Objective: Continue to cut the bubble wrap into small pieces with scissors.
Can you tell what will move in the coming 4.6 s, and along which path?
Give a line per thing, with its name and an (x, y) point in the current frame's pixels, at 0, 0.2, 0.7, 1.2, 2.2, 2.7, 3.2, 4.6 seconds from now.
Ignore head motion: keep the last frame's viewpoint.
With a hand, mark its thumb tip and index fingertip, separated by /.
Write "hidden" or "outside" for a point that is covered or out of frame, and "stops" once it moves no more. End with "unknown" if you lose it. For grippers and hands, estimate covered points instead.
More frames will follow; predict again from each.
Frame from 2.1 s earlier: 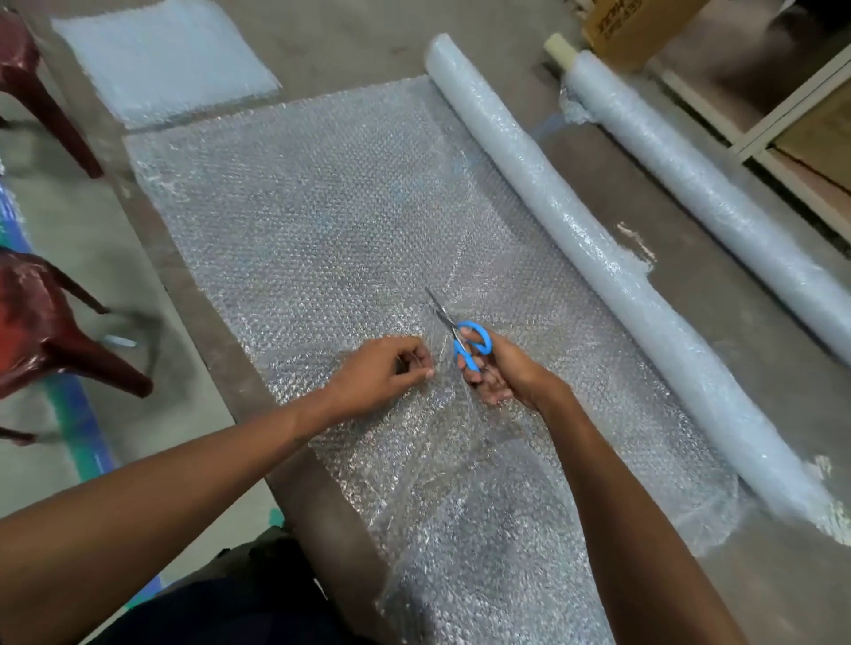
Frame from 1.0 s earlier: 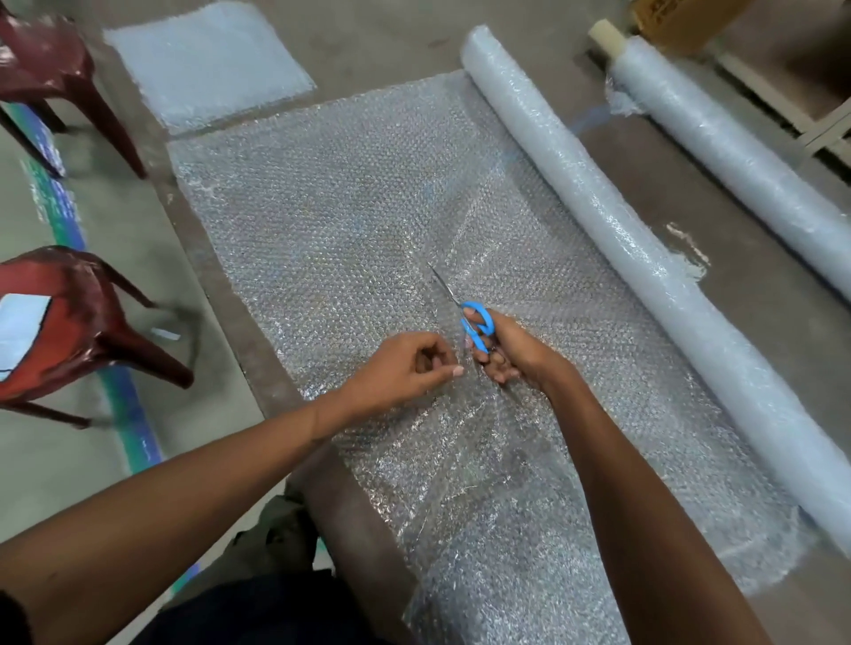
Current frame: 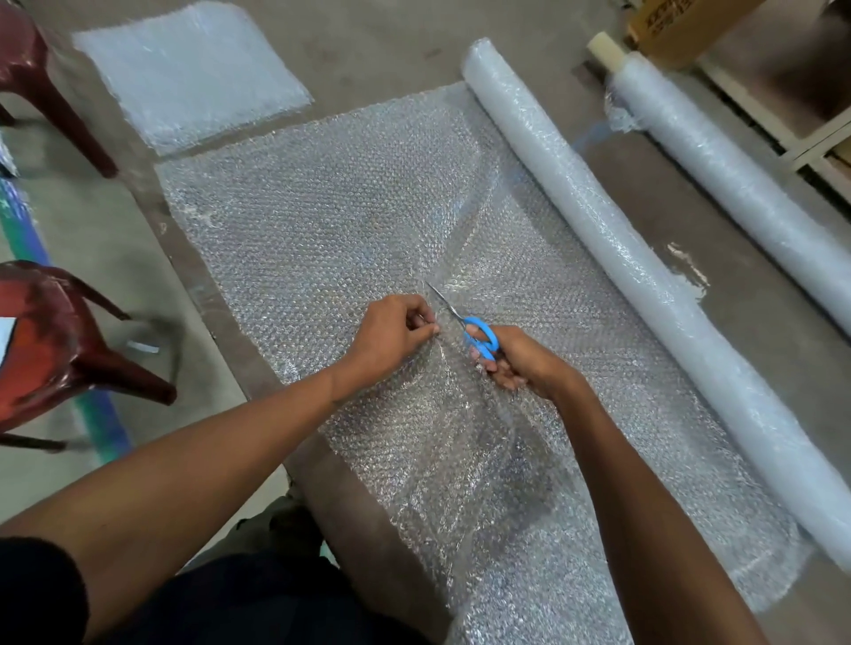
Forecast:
blue-handled scissors: (468, 327) (465, 325) (452, 309) (441, 295) (413, 268) (407, 262) (398, 251) (351, 195)
long bubble wrap sheet: (412, 348) (410, 347) (410, 346) (407, 348) (394, 341) (386, 339) (390, 346) (339, 316)
left hand: (433, 331)/(431, 327) (433, 329)/(431, 326) (429, 327)/(427, 323) (424, 327)/(421, 320) (412, 327)/(407, 321) (379, 264)/(361, 239) (366, 252)/(363, 248) (347, 240)/(346, 239)
right hand: (472, 326)/(474, 357) (469, 323)/(471, 356) (458, 306)/(457, 338) (447, 289)/(441, 323) (413, 263)/(415, 296) (409, 261)/(409, 292) (402, 251)/(402, 280) (348, 187)/(354, 225)

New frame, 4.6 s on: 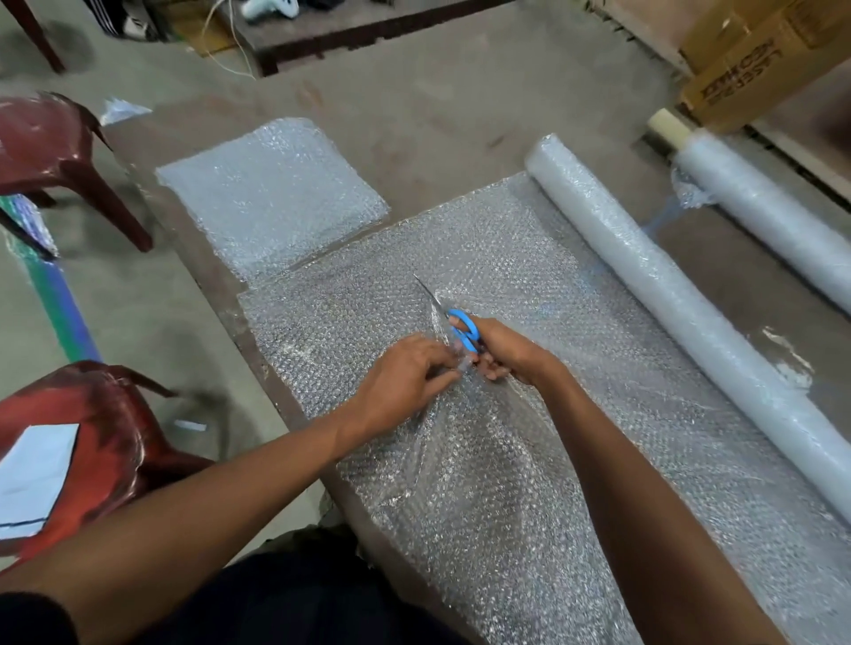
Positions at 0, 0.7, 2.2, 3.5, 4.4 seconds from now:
blue-handled scissors: (453, 321) (437, 302) (399, 268) (520, 491) outside
long bubble wrap sheet: (459, 459) (448, 450) (427, 425) (465, 464) (508, 557)
left hand: (459, 374)/(453, 369) (412, 307)/(405, 294) (402, 309)/(399, 303) (429, 427)/(423, 360) outside
right hand: (452, 316)/(456, 349) (438, 302)/(438, 331) (396, 268)/(400, 291) (515, 506)/(528, 500) outside

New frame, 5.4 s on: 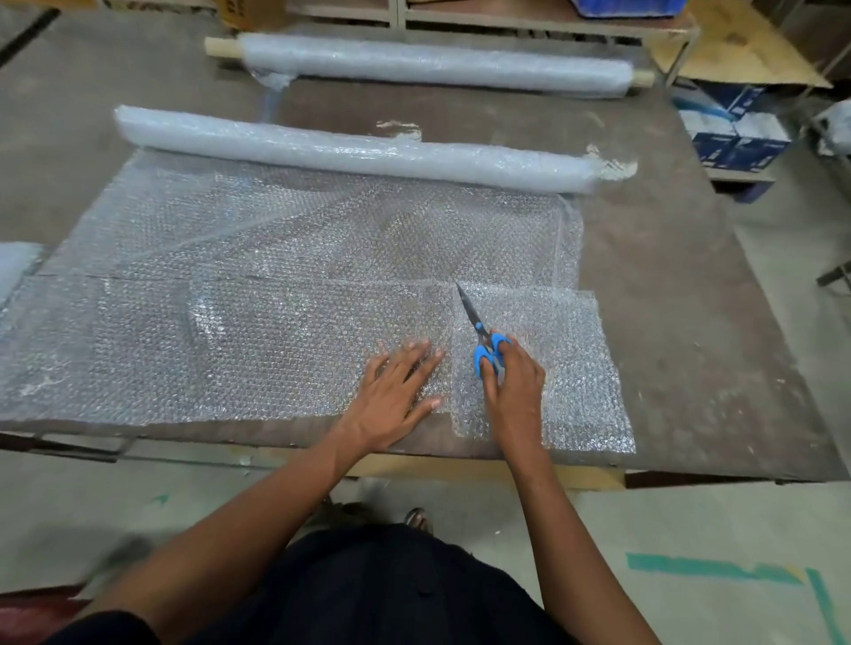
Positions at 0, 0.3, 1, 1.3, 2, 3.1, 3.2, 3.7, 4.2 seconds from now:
blue-handled scissors: (483, 339) (464, 379) (450, 485) (449, 466) (448, 452) (446, 426) (446, 431) (441, 420) (439, 407)
long bubble wrap sheet: (286, 352) (276, 355) (268, 355) (263, 356) (266, 351) (262, 352) stops
left hand: (437, 400)/(439, 357) (429, 415)/(430, 394) (427, 409)/(425, 408) (430, 412)/(428, 401) (429, 407)/(425, 403) (420, 390)/(417, 389) (418, 387)/(415, 387) (420, 392)/(417, 392) (419, 394)/(414, 394)
right hand: (485, 360)/(493, 347) (462, 388)/(459, 403) (441, 487)/(430, 522) (443, 467)/(430, 502) (445, 453)/(428, 483) (444, 422)/(426, 457) (442, 429)/(425, 464) (440, 416)/(421, 449) (434, 410)/(424, 436)

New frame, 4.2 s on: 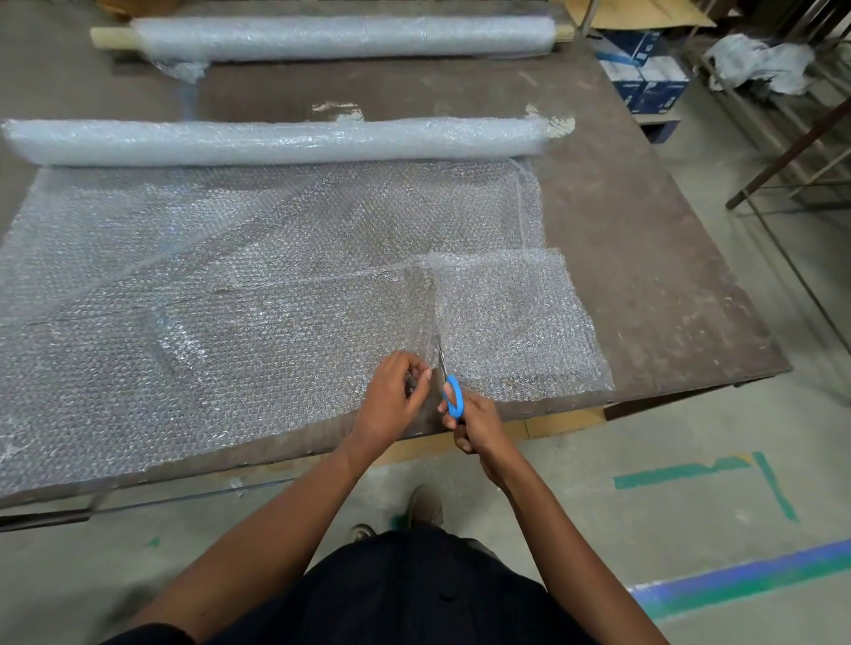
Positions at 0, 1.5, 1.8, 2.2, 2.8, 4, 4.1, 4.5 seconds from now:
blue-handled scissors: (449, 382) (448, 364) (453, 367) (447, 346) (453, 344) (443, 320) (442, 320) (449, 328)
left hand: (427, 374)/(422, 374) (420, 371)/(416, 373) (411, 367)/(409, 370) stops
right hand: (446, 386)/(441, 412) (443, 364)/(439, 392) (451, 362)/(443, 399) (447, 338)/(435, 373) (453, 340)/(442, 377) (444, 312)/(435, 348) (442, 314)/(435, 347) (446, 329)/(442, 356)

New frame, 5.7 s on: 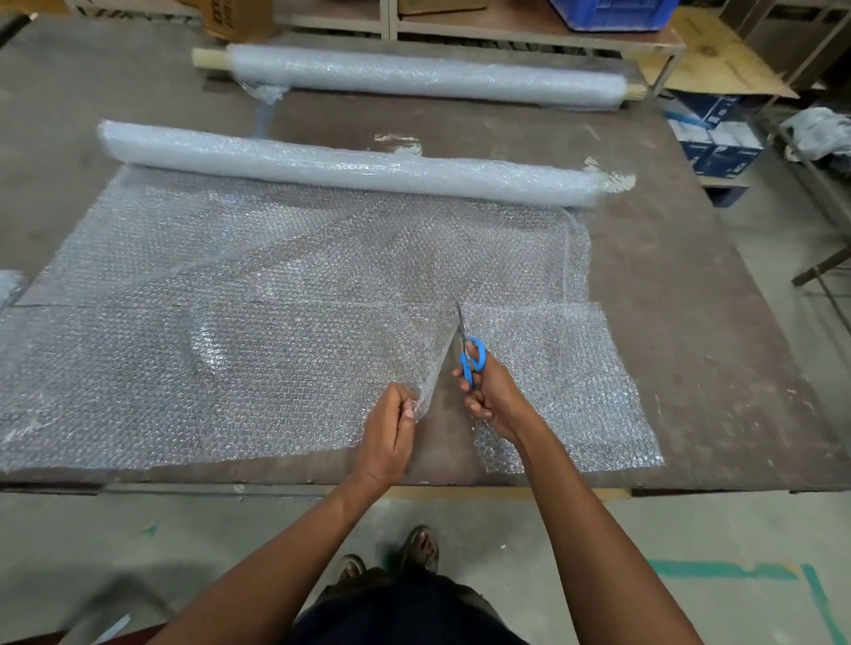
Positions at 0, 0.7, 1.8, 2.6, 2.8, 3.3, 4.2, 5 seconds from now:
blue-handled scissors: (468, 348) (491, 361) (536, 378) (567, 379) (578, 363) (420, 342) (359, 368) (327, 485)
small square bubble wrap piece: (558, 384) (566, 388) (584, 412) (606, 431) (598, 428) (448, 383) (413, 390) (404, 396)
left hand: (408, 400)/(414, 407) (434, 410)/(430, 418) (497, 430)/(487, 386) (544, 405)/(531, 409) (548, 399)/(541, 392) (383, 388)/(385, 356) (349, 373)/(353, 336) (308, 459)/(310, 443)
right hand: (472, 340)/(455, 374) (493, 375)/(504, 391) (541, 397)/(551, 388) (566, 400)/(573, 400) (570, 387)/(575, 385) (410, 372)/(426, 361) (355, 389)/(375, 378) (317, 485)/(310, 530)

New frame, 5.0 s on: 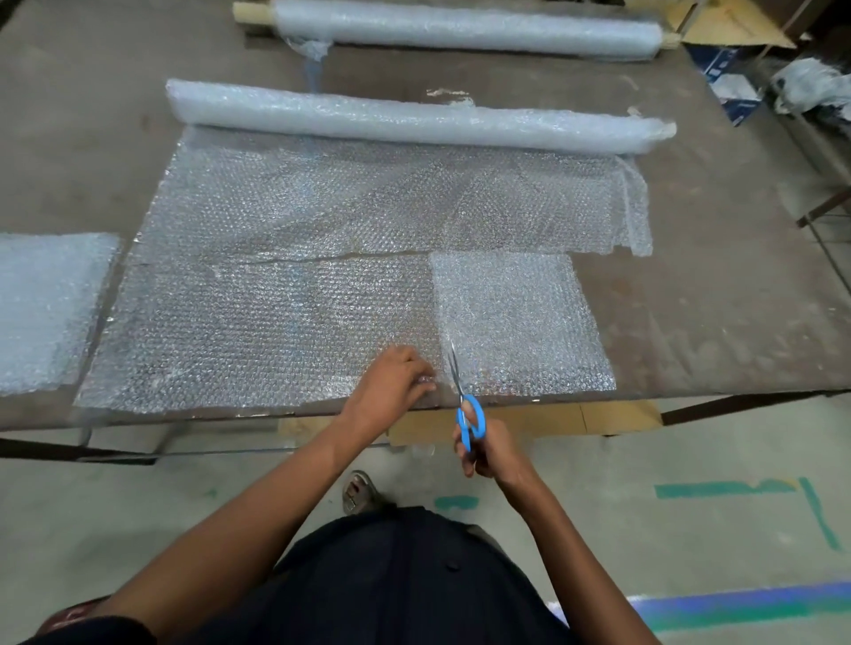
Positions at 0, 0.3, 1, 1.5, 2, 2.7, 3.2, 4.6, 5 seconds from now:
blue-handled scissors: (465, 403) (461, 441) (446, 416) (446, 407) (437, 374) (438, 364) (432, 348) (436, 320) (432, 316)
long bubble wrap sheet: (326, 330) (324, 330) (322, 334) (321, 336) (317, 337) (307, 337) (301, 337) (273, 339) (270, 342)
left hand: (433, 387)/(431, 374) (428, 380)/(427, 375) (430, 381)/(430, 376) (424, 371)/(419, 369) (421, 375)/(414, 372) (401, 359)/(398, 362) (398, 358)/(396, 364) (379, 348)/(388, 361) (370, 351)/(380, 364)
right hand: (458, 403)/(455, 441) (457, 445)/(450, 486) (437, 417)/(434, 447) (441, 402)/(429, 441) (433, 374)/(425, 404) (436, 355)/(422, 393) (427, 348)/(421, 377) (438, 310)/(422, 349) (436, 306)/(420, 341)

